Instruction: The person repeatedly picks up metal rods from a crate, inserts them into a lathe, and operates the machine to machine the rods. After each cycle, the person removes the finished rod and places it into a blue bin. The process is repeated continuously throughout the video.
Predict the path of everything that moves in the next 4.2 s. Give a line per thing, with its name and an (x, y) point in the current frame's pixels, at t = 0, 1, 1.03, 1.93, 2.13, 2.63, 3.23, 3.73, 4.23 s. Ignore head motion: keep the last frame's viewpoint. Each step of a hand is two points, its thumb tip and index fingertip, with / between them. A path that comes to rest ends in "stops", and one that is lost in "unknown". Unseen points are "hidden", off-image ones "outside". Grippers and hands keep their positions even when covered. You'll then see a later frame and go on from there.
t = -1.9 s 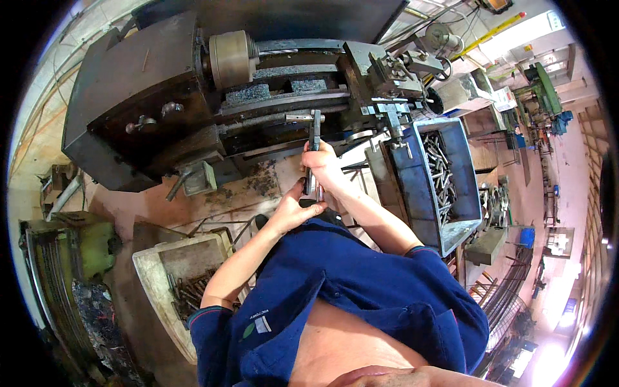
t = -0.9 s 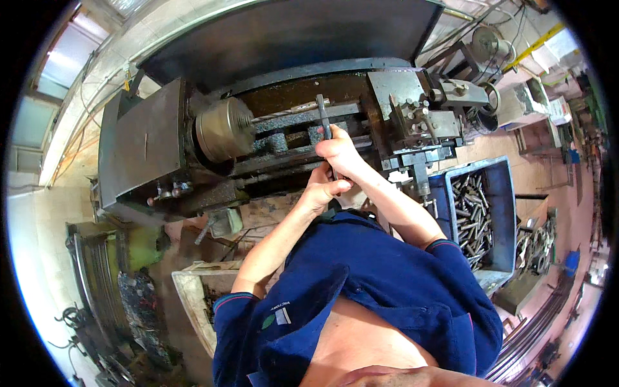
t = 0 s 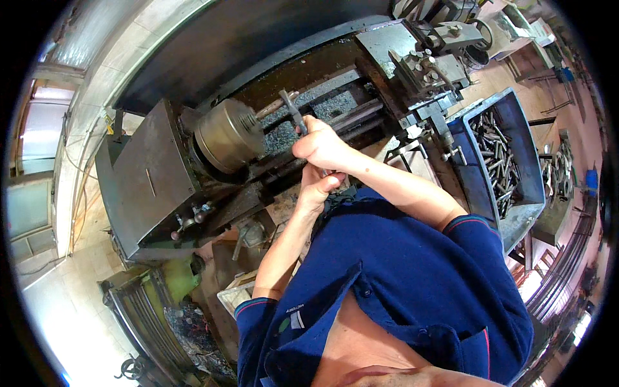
red-handled pliers: (303, 131) (303, 127) (301, 129) (308, 126) (310, 124) (311, 124) (367, 117) (427, 163) (483, 196)
short hollow metal rod: (281, 103) (277, 103) (275, 106) (277, 104) (278, 103) (277, 102) (362, 86) (444, 145) (507, 185)
left hand: (342, 176)/(337, 157) (343, 174)/(336, 155) (340, 176)/(333, 155) (345, 168)/(342, 156) (347, 166)/(344, 155) (348, 169)/(342, 148) (381, 171)/(358, 138) (401, 205)/(390, 161) (392, 212)/(390, 189)
right hand: (301, 144)/(302, 131) (301, 143)/(303, 130) (296, 144)/(297, 130) (306, 143)/(305, 131) (307, 140)/(306, 129) (307, 137)/(308, 128) (362, 141)/(354, 115) (413, 174)/(412, 155) (485, 195)/(479, 185)

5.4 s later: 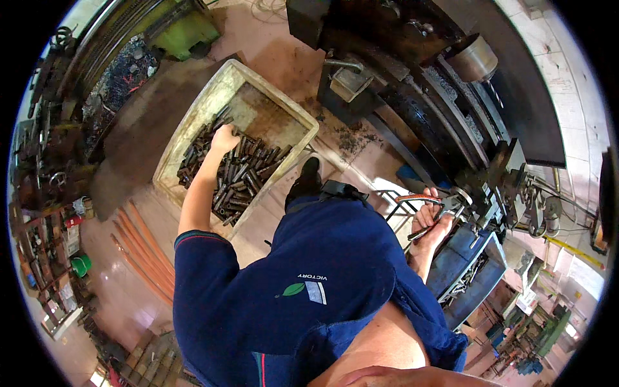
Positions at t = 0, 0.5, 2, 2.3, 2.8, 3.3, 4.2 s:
red-handled pliers: (437, 206) (428, 198) (411, 175) (427, 180) (467, 160) (488, 146) (478, 119)
short hollow metal rod: hidden hidden (418, 147) (443, 152) (481, 139) (499, 123) (487, 97)
left hand: (237, 137)/(234, 133) (243, 140)/(240, 138) (415, 135)/(411, 135) (396, 184)/(398, 171) (441, 195)/(449, 180) (473, 181)/(472, 166) (466, 159)/(464, 142)
right hand: (452, 212)/(434, 190) (437, 199)/(419, 183) (397, 189)/(402, 179) (416, 180)/(417, 176) (458, 154)/(460, 155) (481, 147)/(483, 139) (470, 119)/(471, 117)

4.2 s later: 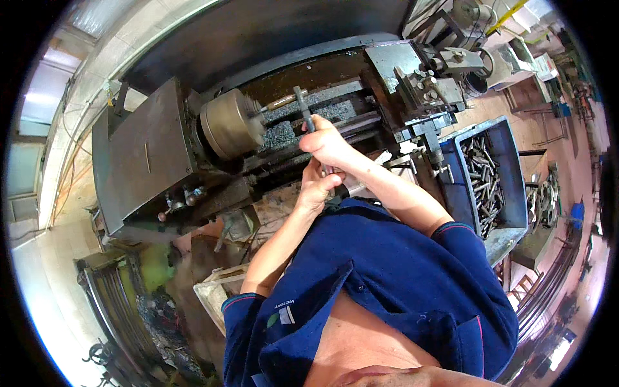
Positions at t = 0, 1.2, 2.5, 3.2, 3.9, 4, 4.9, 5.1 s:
red-handled pliers: (310, 127) (308, 127) (315, 122) (315, 121) (396, 154) (407, 164) (476, 217) (440, 222)
short hollow metal rod: (287, 100) (283, 102) (291, 98) (291, 96) (411, 136) (423, 150) hidden hidden
left hand: (343, 178)/(332, 152) (340, 178)/(331, 155) (346, 170)/(339, 156) (345, 168)/(339, 157) (375, 195)/(361, 157) (378, 203)/(368, 164) (326, 243)/(318, 228) (334, 257)/(324, 239)
right hand: (305, 142)/(306, 131) (302, 142)/(304, 135) (309, 135)/(313, 134) (307, 134)/(311, 131) (386, 167)/(384, 142) (393, 177)/(392, 153) (486, 217)/(481, 205) (453, 218)/(441, 207)

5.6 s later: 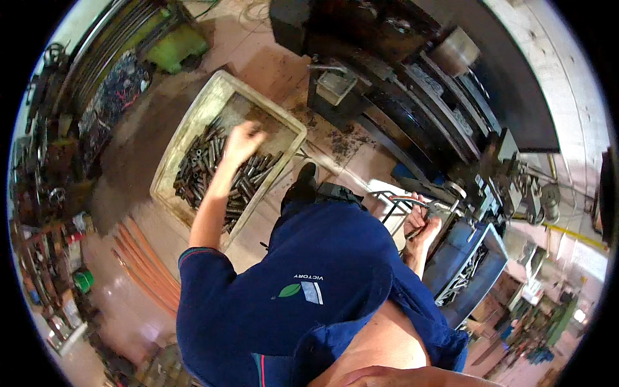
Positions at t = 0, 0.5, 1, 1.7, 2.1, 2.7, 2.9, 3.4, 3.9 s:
red-handled pliers: (428, 208) (406, 198) (405, 201) (376, 167) (389, 177) (415, 175) (427, 170) (464, 152) (476, 135)
short hollow metal rod: hidden hidden hidden (370, 122) (390, 146) (432, 148) (447, 147) (478, 132) (485, 112)
left hand: (264, 136)/(261, 128) (251, 150)/(251, 142) (248, 146)/(246, 141) (357, 117)/(358, 119) (387, 141)/(384, 141) (388, 206)/(395, 189) (400, 210)/(412, 178) (440, 184)/(443, 170) (466, 169)/(461, 157)
right hand: (437, 211)/(420, 196) (414, 198)/(400, 183) (415, 200)/(400, 190) (371, 186)/(367, 174) (377, 191)/(382, 180) (405, 172)/(407, 170) (419, 166)/(420, 166) (457, 145)/(456, 146) (467, 135)/(469, 126)

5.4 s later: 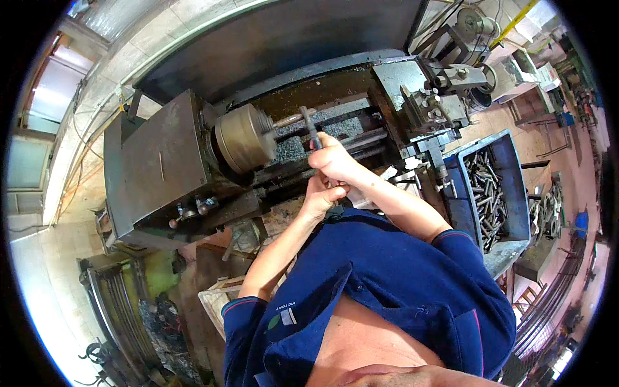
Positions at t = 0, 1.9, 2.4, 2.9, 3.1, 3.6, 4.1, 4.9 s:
red-handled pliers: (317, 143) (330, 135) (332, 136) (380, 153) (399, 176) (439, 218) (484, 237) (382, 237)
short hollow metal rod: (297, 117) (309, 112) (310, 112) (389, 128) (411, 164) (463, 210) hidden hidden
left hand: (347, 190)/(343, 173) (354, 180)/(350, 173) (359, 181)/(353, 174) (372, 197)/(359, 162) (381, 212)/(372, 172) (402, 248)/(410, 208) (364, 246)/(356, 229) (265, 301)/(259, 296)
right hand: (314, 158)/(316, 149) (320, 148)/(324, 148) (328, 146)/(328, 144) (372, 170)/(367, 146) (389, 184)/(387, 161) (426, 222)/(428, 213) (489, 236)/(483, 222) (388, 231)/(367, 231)

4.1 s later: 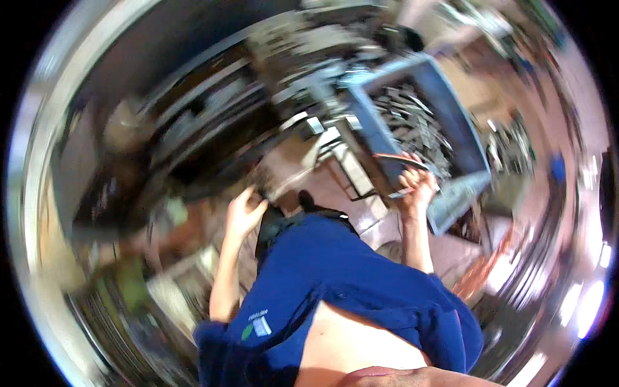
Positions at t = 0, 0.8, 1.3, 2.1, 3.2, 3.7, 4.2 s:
red-handled pliers: (418, 171) (274, 187) (268, 194) (227, 220) (239, 211) (243, 163) (233, 99)
short hollow metal rod: hidden hidden hidden (169, 271) (209, 201) (223, 136) (211, 78)
left hand: (265, 204)/(256, 188) (210, 285)/(205, 281) (225, 285)/(222, 281) (166, 285)/(167, 279) (193, 212)/(200, 207) (252, 213)/(254, 199) (254, 142)/(249, 124)
right hand: (424, 169)/(413, 155) (275, 179)/(258, 185) (264, 188)/(255, 194) (237, 231)/(222, 230) (242, 229)/(243, 220) (239, 175)/(237, 169) (225, 112)/(224, 101)

